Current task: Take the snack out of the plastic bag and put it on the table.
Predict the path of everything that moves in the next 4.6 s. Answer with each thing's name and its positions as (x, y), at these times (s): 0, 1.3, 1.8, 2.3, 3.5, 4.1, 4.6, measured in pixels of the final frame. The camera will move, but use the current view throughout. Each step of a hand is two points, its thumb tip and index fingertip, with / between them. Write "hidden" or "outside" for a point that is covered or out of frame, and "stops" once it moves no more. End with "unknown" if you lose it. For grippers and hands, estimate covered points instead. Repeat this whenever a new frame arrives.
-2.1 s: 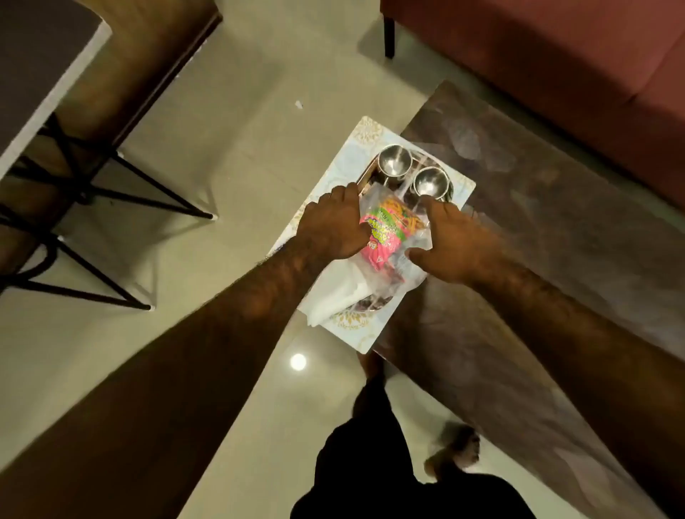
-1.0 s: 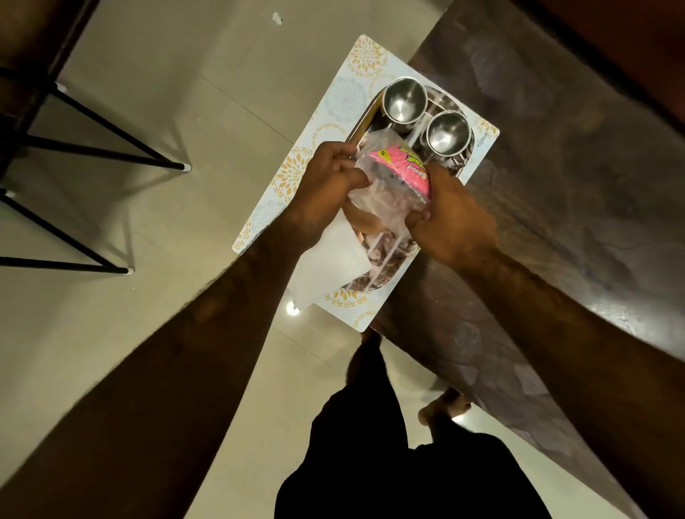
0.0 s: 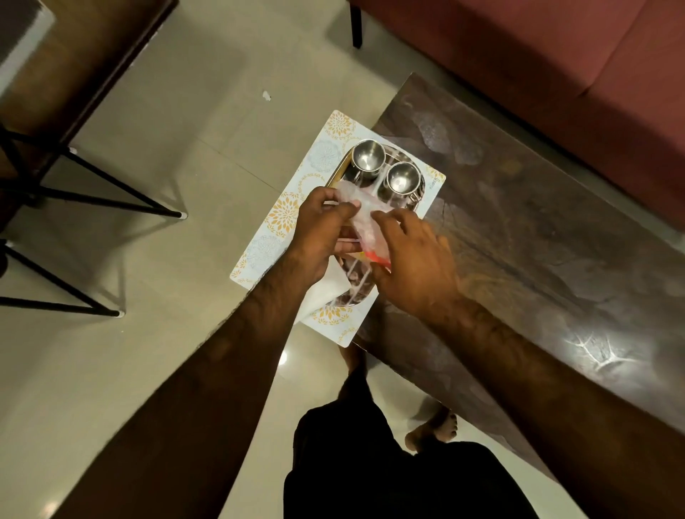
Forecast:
clear plastic bag with red rim: (366, 223) (390, 225) (389, 235) (386, 238) (346, 248) (365, 253) (357, 256)
orange Kurkure snack packet: hidden (370, 230) (361, 242) (368, 257) (387, 238) (504, 240) (446, 253)
left hand: (354, 203)/(349, 201) (329, 224)/(345, 237) (327, 251)/(330, 182) (358, 271)/(351, 176) (330, 249)/(330, 172) (314, 254)/(322, 182) (300, 262)/(321, 189)
right hand: (371, 260)/(377, 210) (426, 179)/(427, 164) (420, 213)/(418, 170) (414, 204)/(388, 185) (406, 258)/(379, 255) (502, 255)/(498, 235) (447, 264)/(439, 248)

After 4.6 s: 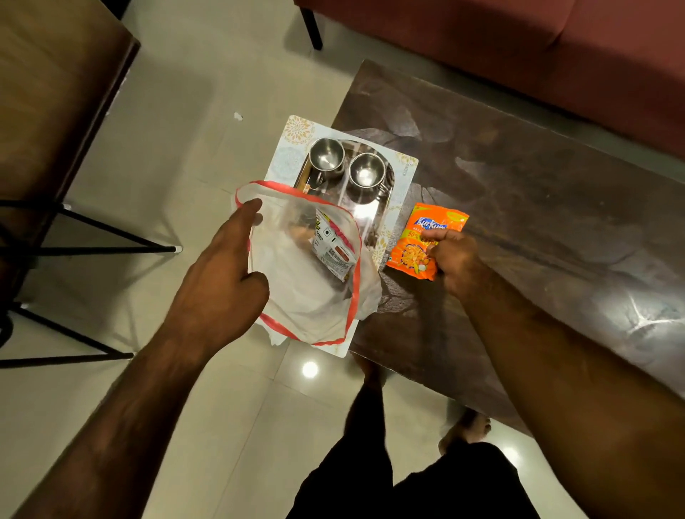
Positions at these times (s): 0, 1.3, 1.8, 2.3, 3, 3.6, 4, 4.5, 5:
clear plastic bag with red rim: (310, 264) (347, 253) (334, 238) (346, 296) (330, 256) (288, 278) (284, 273) (312, 262) (378, 333)
pink Bingo snack packet: (335, 245) (339, 226) (330, 235) (326, 230) (428, 150) (418, 274) (406, 291) (404, 266) (393, 276)
left hand: (248, 281)/(255, 201) (282, 301)/(279, 211) (285, 303)/(271, 218) (316, 272)/(317, 249) (274, 269)/(285, 234) (230, 281)/(232, 243) (243, 265)/(225, 242) (237, 278)/(231, 231) (348, 332)/(368, 332)
right hand: (431, 253)/(421, 237) (332, 273)/(330, 244) (308, 303)/(289, 256) (319, 257)/(313, 141) (426, 187)/(440, 156) (410, 285)/(420, 274) (400, 309)/(403, 297) (384, 265)/(388, 261) (361, 271)/(361, 254)

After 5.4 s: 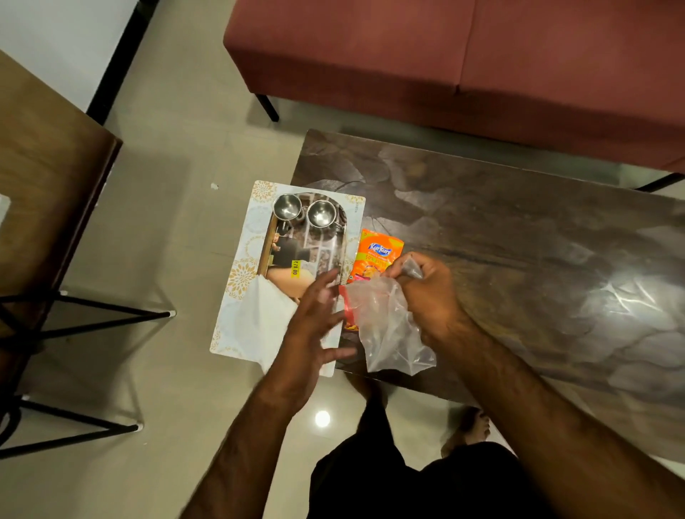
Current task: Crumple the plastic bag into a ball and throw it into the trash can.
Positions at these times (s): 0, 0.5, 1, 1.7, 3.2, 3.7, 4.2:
clear plastic bag with red rim: (387, 323) (564, 298) outside outside outside outside outside
left hand: (352, 299)/(353, 276) (544, 302)/(566, 278) outside outside outside unknown
right hand: (394, 285)/(390, 278) (562, 303)/(554, 257) outside outside outside unknown

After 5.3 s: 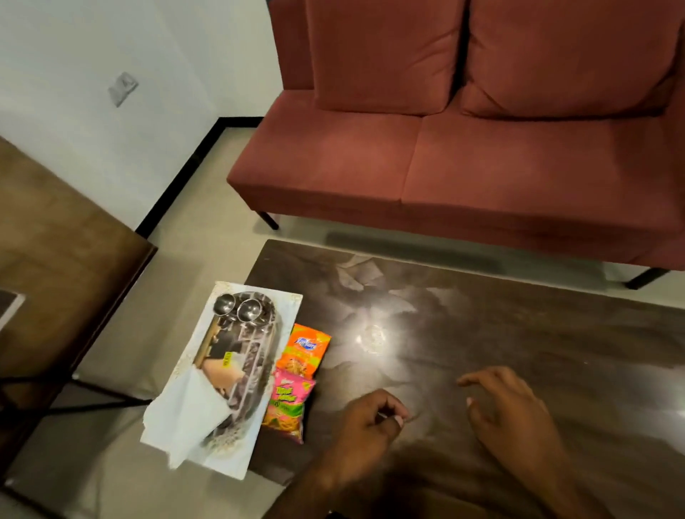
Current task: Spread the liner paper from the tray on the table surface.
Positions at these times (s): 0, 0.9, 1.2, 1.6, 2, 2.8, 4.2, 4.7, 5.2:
orange Kurkure snack packet: (304, 351) (304, 351) (304, 351) (304, 351) (304, 351) (304, 351) (249, 359) (253, 362) (258, 365)
pink Bingo snack packet: (288, 403) (288, 403) (288, 403) (288, 403) (292, 382) (282, 399) (216, 353) (218, 354) (233, 351)
white floral liner mat: (223, 377) (223, 377) (223, 377) (223, 377) (223, 377) (223, 377) (223, 377) (223, 377) (241, 360)
white folded tissue: (193, 414) (193, 414) (203, 401) (209, 408) (206, 406) (208, 423) stops
left hand: (396, 422)/(405, 420) (230, 395)/(233, 387) (188, 403)/(176, 393) (177, 405)/(166, 411) (185, 402)/(184, 393) (241, 403)/(244, 377) (209, 351)/(212, 339) (198, 348)/(211, 352) (193, 364)/(176, 356)
right hand: (467, 416)/(453, 391) (287, 410)/(278, 397) (266, 423)/(259, 411) (242, 432)/(233, 420) (257, 406)/(253, 392) (282, 399)/(267, 382) (262, 362)/(265, 348) (246, 364)/(256, 360) (256, 367)/(261, 361)

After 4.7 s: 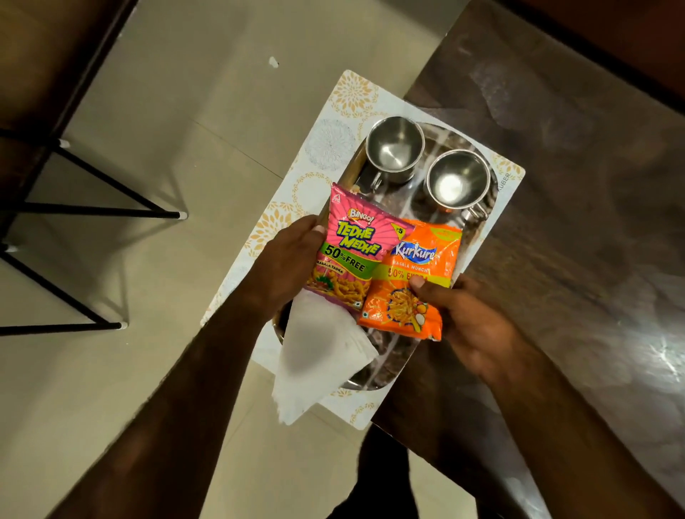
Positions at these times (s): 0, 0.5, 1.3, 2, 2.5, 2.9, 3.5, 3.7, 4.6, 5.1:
orange Kurkure snack packet: (413, 278) (416, 282) (442, 289) (459, 301) stops
pink Bingo snack packet: (354, 246) (394, 256) stops
white floral liner mat: (362, 246) (358, 244) (316, 206) (210, 218) hidden outside outside outside outside outside
oval steel tray: (387, 255) (386, 262) (420, 270) stops
left hand: (320, 224)/(337, 234) (289, 237)/(253, 207) (190, 219)/(226, 160) unknown
right hand: (409, 284)/(408, 269) (414, 286)/(411, 269) (445, 294)/(444, 282) (583, 292)/(657, 185) unknown

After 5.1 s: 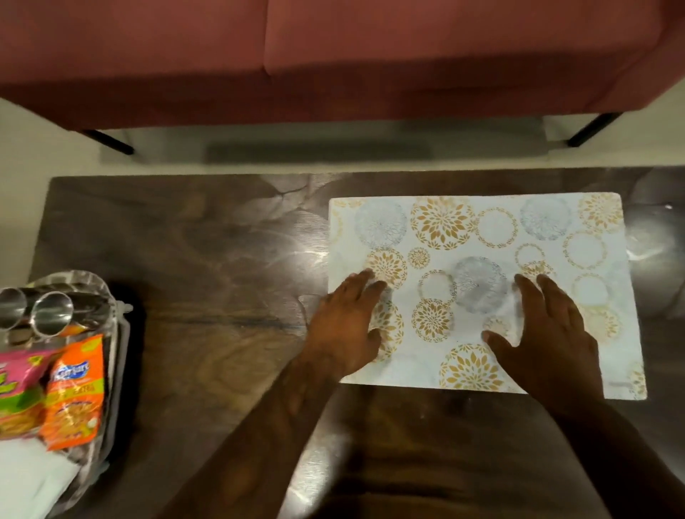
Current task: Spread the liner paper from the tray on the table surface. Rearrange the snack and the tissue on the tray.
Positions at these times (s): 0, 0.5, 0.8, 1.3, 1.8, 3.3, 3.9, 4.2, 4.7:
orange Kurkure snack packet: (74, 391) (74, 391) (74, 391) (74, 391) (74, 391) (74, 391) (136, 408) (86, 434) (37, 391)
pink Bingo snack packet: (19, 394) (19, 394) (19, 394) (19, 394) (19, 394) (19, 394) (61, 403) outside outside
white floral liner mat: (482, 291) (342, 325) stops
oval steel tray: (59, 385) (59, 385) (59, 385) (72, 382) (90, 390) (121, 399) (80, 395) stops
white plastic basket: (116, 385) hidden hidden hidden (45, 387) outside outside stops
left hand: (379, 332)/(384, 279) (91, 434)/(104, 419) outside (3, 416)/(21, 410) (16, 421)/(18, 414) (31, 417)/(33, 394) (53, 413)/(51, 395) outside outside
right hand: (484, 337)/(522, 280) (229, 446)/(222, 412) (131, 426)/(137, 409) (102, 420)/(110, 408) (137, 430)/(122, 421) (188, 427)/(190, 429) (158, 401)/(148, 412) (90, 426)/(82, 427) (78, 430)/(66, 429)

